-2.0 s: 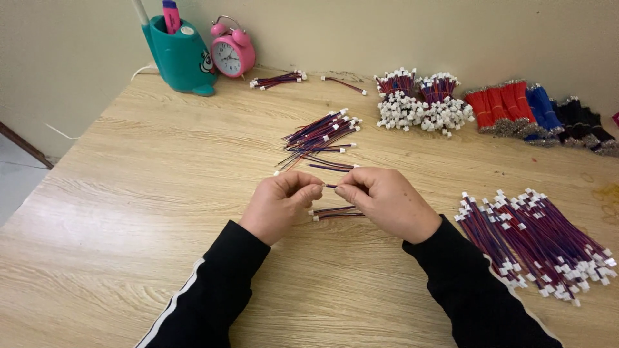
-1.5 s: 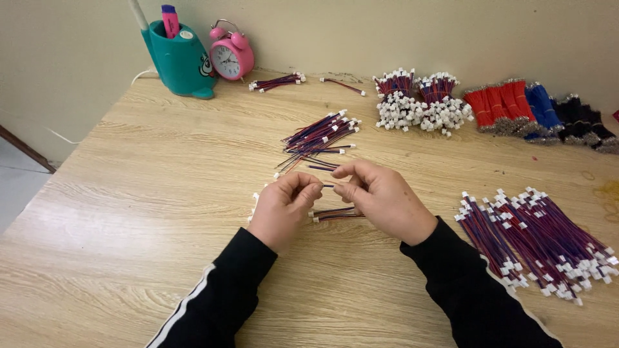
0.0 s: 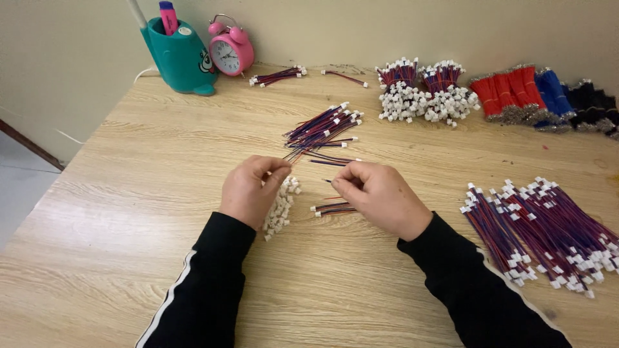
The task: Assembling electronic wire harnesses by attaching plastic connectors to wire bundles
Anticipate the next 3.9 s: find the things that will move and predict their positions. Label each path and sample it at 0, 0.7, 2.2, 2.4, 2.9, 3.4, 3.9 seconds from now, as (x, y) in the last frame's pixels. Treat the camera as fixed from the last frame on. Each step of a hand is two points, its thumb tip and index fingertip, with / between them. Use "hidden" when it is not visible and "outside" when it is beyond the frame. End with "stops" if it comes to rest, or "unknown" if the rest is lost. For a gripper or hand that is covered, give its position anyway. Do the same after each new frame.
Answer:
red, blue and black wire harness: (334, 184) (332, 188) (333, 190) (334, 191) (335, 189) (331, 190) (346, 188)
left hand: (291, 170)/(294, 167) (301, 195)/(298, 192) (316, 185)/(325, 184) stops
right hand: (336, 185)/(334, 187) (334, 187)/(333, 190) (338, 191)/(342, 198) (338, 190)/(343, 195) (336, 191)/(341, 194) (335, 191)/(338, 197) (335, 187)/(333, 186)

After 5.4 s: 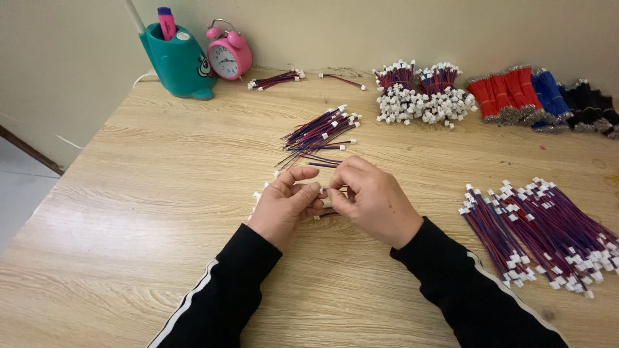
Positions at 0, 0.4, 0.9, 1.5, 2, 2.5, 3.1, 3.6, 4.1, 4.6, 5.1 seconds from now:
red, blue and black wire harness: (334, 192) (339, 204) stops
red, blue and black wire harness: (326, 165) (326, 165) (343, 161) (330, 189) (342, 178) (325, 184) (328, 180) (329, 180) (325, 183) (325, 191) (325, 189)
small white plastic connector: (322, 191) (321, 199) (319, 209) (319, 209) (319, 209) (319, 209) (319, 209) (319, 209) (319, 209) (319, 209) hidden
left hand: (316, 186)/(316, 173) (319, 193)/(322, 187) (315, 190)/(318, 184) (335, 193)/(337, 182) (316, 190)/(318, 190) (320, 185)/(322, 180) (319, 183)/(320, 184) (300, 177)/(305, 175) (301, 195)/(293, 184) (303, 188)/(299, 182) (318, 189)/(316, 179)
right hand: (331, 189)/(337, 194) (371, 167)/(368, 161) (371, 171)/(374, 165) (349, 186)/(346, 181) (373, 164)/(368, 152) (336, 184)/(337, 188) (340, 178)/(335, 181) (333, 181)/(332, 182) (335, 183)/(333, 187) (332, 190)/(333, 193) (335, 190)/(337, 193)

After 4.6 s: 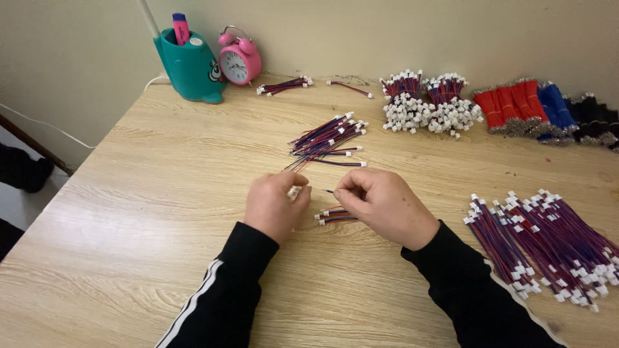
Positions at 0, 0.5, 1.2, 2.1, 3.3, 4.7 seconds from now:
red, blue and black wire harness: (335, 193) (335, 193) (337, 194) (338, 194) (337, 191) (349, 208)
small white plastic connector: hidden (324, 192) (326, 194) (329, 194) (325, 191) (326, 213)
left hand: (308, 192)/(305, 186) (323, 193)/(322, 184) (324, 194)/(322, 184) (324, 195)/(322, 185) (318, 190)/(322, 184) (324, 203)/(327, 199)
right hand: (338, 195)/(338, 198) (341, 194)/(342, 198) (341, 195)/(346, 199) (339, 195)/(345, 197) (343, 193)/(349, 197) (365, 171)/(364, 159)

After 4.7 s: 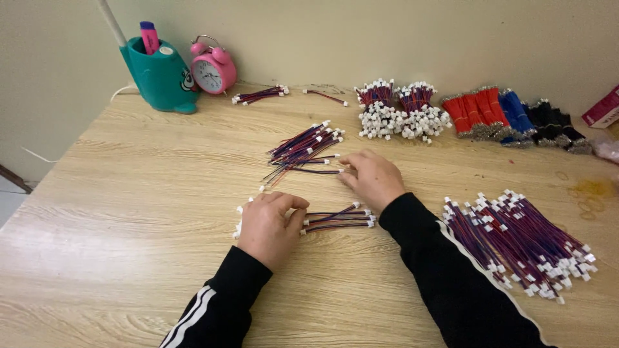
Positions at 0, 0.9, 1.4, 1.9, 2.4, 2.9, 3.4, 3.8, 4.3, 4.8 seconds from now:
red, blue and black wire harness: (316, 171) (317, 198) (330, 182) (311, 203) (313, 192) (313, 192) (311, 195) stops
left hand: (303, 212)/(306, 208) (316, 205)/(318, 190) (298, 197)/(301, 197) (305, 207)/(309, 206) (301, 196)/(302, 189) (301, 197)/(302, 196) (284, 191)/(289, 190) (278, 216)/(278, 206) (289, 211)/(286, 205) (293, 196)/(298, 188)
right hand: (343, 178)/(341, 166) (325, 203)/(320, 197) (361, 173)/(364, 162) (315, 203)/(316, 203) (326, 194)/(324, 198) (324, 195)/(319, 197) (314, 197)/(312, 200) (316, 200)/(316, 205) stops

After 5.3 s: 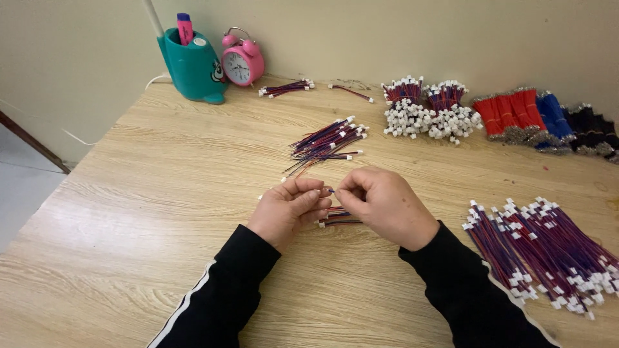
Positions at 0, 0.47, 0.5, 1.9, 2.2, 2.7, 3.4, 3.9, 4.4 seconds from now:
right hand: (339, 194)/(342, 197) (340, 195)/(346, 199) (340, 195)/(345, 199) (332, 190)/(334, 192) (334, 192)/(336, 192) (331, 189)/(331, 190) (335, 190)/(337, 192) stops

